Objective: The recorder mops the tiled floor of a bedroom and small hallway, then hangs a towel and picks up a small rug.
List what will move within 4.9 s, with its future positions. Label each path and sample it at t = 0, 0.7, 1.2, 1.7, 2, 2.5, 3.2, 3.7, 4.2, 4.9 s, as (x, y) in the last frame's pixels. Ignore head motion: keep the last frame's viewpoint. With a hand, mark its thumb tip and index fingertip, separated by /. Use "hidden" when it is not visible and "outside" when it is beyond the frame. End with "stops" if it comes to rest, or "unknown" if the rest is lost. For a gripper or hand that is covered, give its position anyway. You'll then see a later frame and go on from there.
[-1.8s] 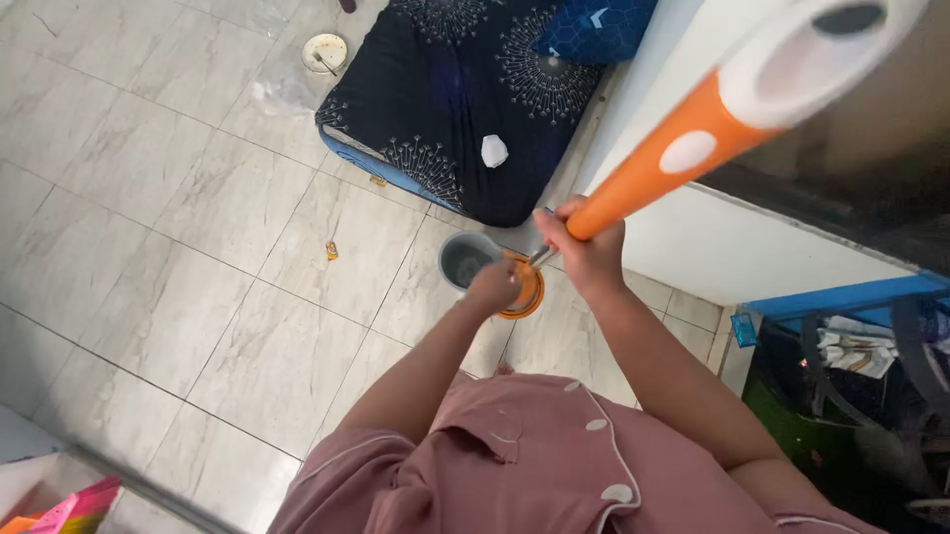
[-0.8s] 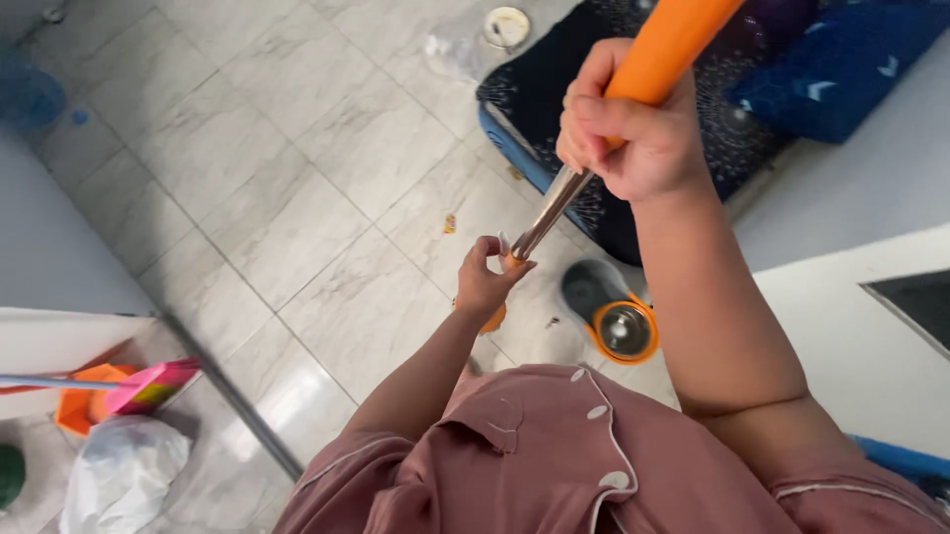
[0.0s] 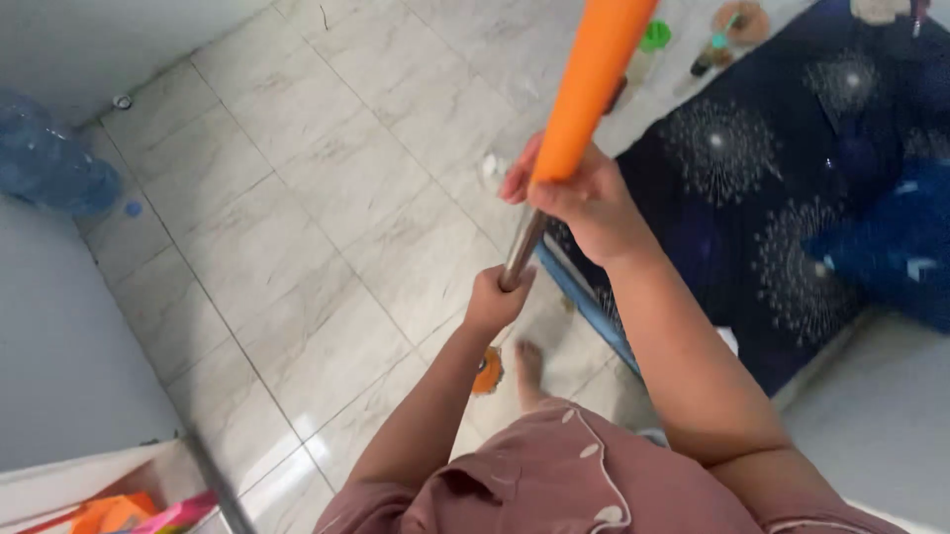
orange-handled spin mop: (527, 237) outside outside outside outside outside outside outside outside outside
left hand: (532, 270)/(514, 295) outside outside outside outside outside outside outside outside outside
right hand: (530, 186)/(531, 165) outside outside outside outside outside outside outside outside outside

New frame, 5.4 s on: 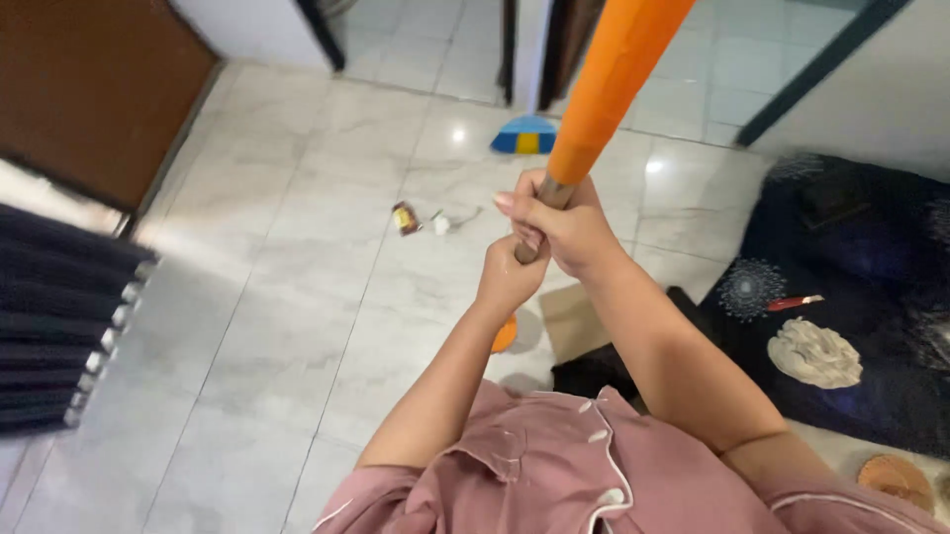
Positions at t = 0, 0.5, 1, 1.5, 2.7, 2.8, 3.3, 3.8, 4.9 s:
orange-handled spin mop: (554, 193) outside outside outside outside outside outside outside outside
left hand: (548, 244)/(532, 265) (640, 56)/(612, 76) outside outside outside outside outside outside outside
right hand: (502, 200)/(537, 220) outside outside outside outside outside outside outside outside

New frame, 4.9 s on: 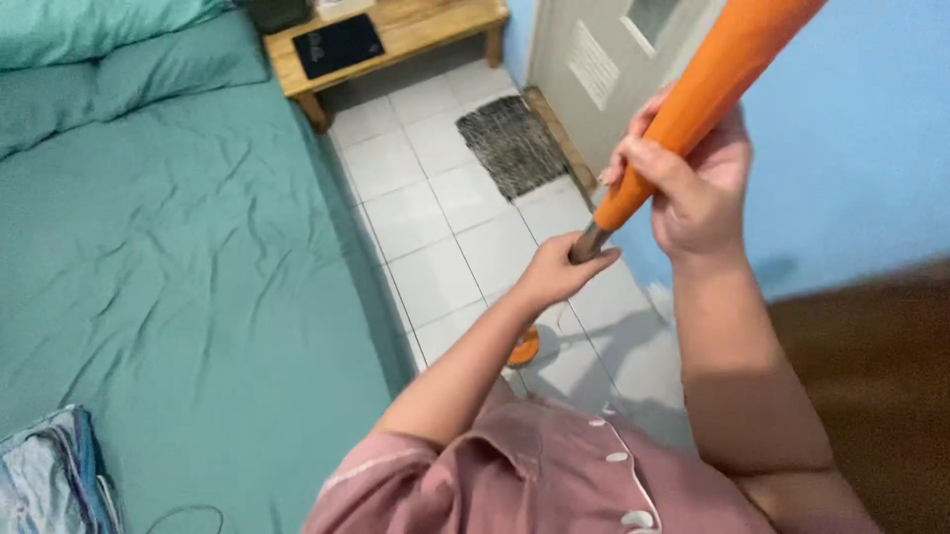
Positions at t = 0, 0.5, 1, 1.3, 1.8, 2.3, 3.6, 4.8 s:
orange-handled spin mop: (591, 240) (461, 25) outside outside outside outside outside outside
left hand: (615, 256)/(591, 265) (489, 75)/(482, 80) (431, 19)/(386, 13) outside outside/(429, 0) outside outside outside
right hand: (638, 145)/(665, 110) outside outside outside outside outside outside outside

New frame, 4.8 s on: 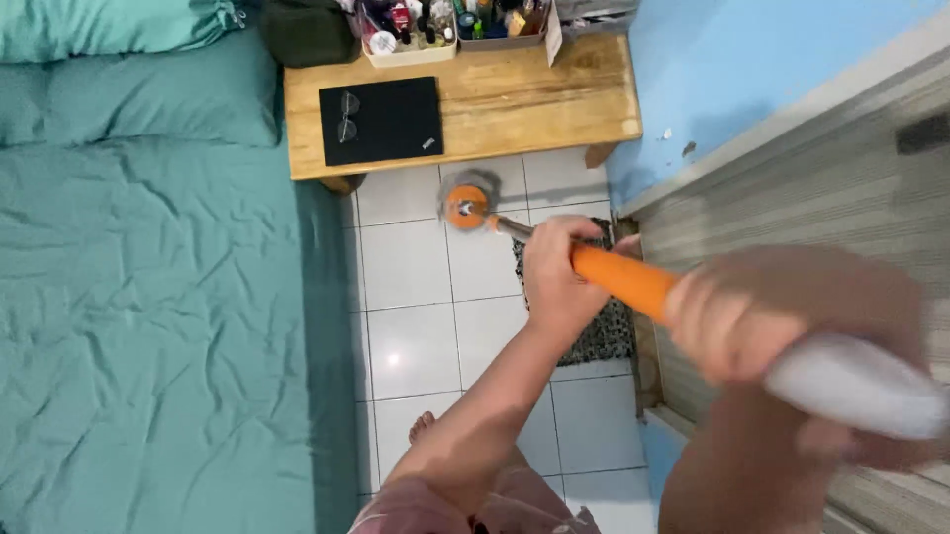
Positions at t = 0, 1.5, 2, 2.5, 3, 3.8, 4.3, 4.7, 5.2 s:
orange-handled spin mop: (579, 260) (614, 241) (587, 247) (577, 291) (580, 280) (574, 299) (486, 305) (569, 347) (445, 369)
left hand: (615, 246)/(598, 234) (635, 256)/(627, 251) (614, 247)/(601, 245) (599, 290)/(590, 285) (591, 284)/(592, 276) (588, 308)/(587, 297) (501, 303)/(496, 295) (590, 361)/(584, 347) (487, 358)/(481, 348)
right hand: (718, 316)/(739, 246) (732, 302)/(732, 298) (600, 304)/(604, 311) (694, 375)/(691, 385) (617, 364)/(618, 368) (607, 396)/(608, 394) (548, 391)/(547, 381) (688, 475)/(678, 458) (514, 470)/(506, 466)

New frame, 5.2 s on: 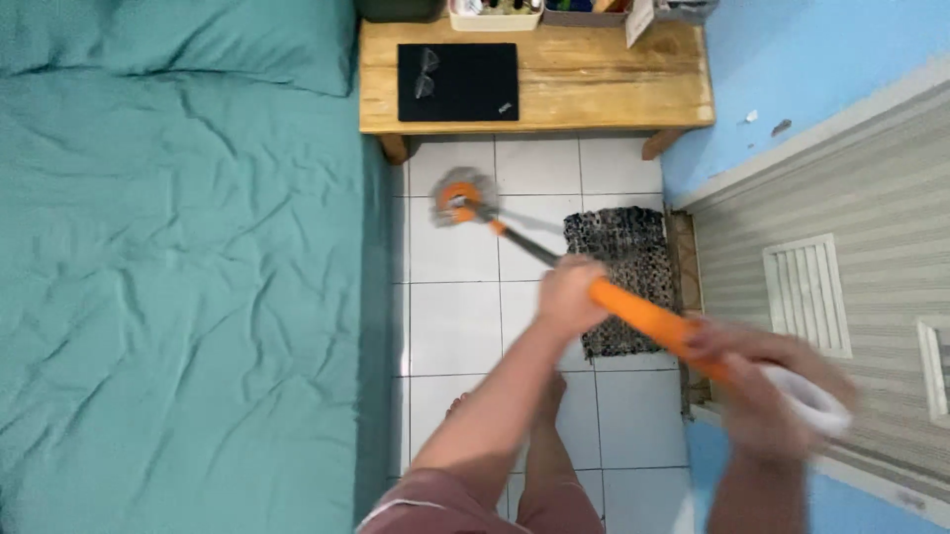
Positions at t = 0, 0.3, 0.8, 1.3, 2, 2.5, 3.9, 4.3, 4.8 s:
orange-handled spin mop: (594, 288) (511, 334) (520, 328) (645, 384) (669, 418) outside outside outside outside
left hand: (611, 296)/(605, 285) (532, 324)/(520, 320) (549, 315)/(535, 310) (662, 374)/(654, 367) (672, 404)/(667, 392) outside/(690, 519) outside outside outside
right hand: (743, 359)/(728, 357) (613, 422)/(605, 429) (590, 423)/(590, 435) (844, 475)/(831, 502) outside outside outside outside outside

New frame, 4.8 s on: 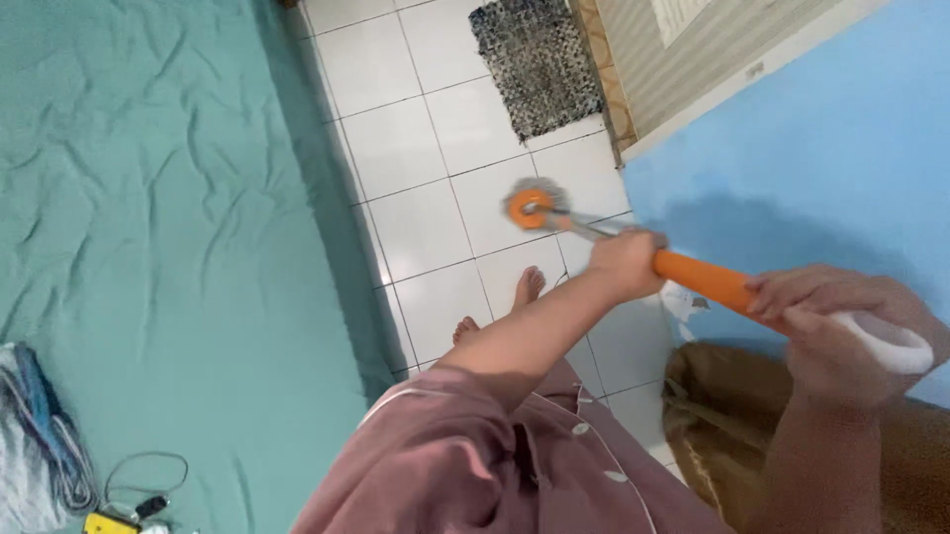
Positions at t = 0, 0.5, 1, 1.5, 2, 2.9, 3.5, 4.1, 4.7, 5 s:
orange-handled spin mop: (659, 261) (500, 315) (820, 395) (622, 427) (620, 459) outside outside outside outside outside
left hand: (659, 267)/(659, 260) (502, 292)/(500, 287) (810, 374)/(801, 366) (607, 386)/(598, 381) (611, 408)/(605, 407) (613, 495)/(607, 478) outside/(716, 533) outside outside outside
right hand: (790, 304)/(788, 314) (592, 365)/(600, 373) outside outside outside outside outside outside outside outside

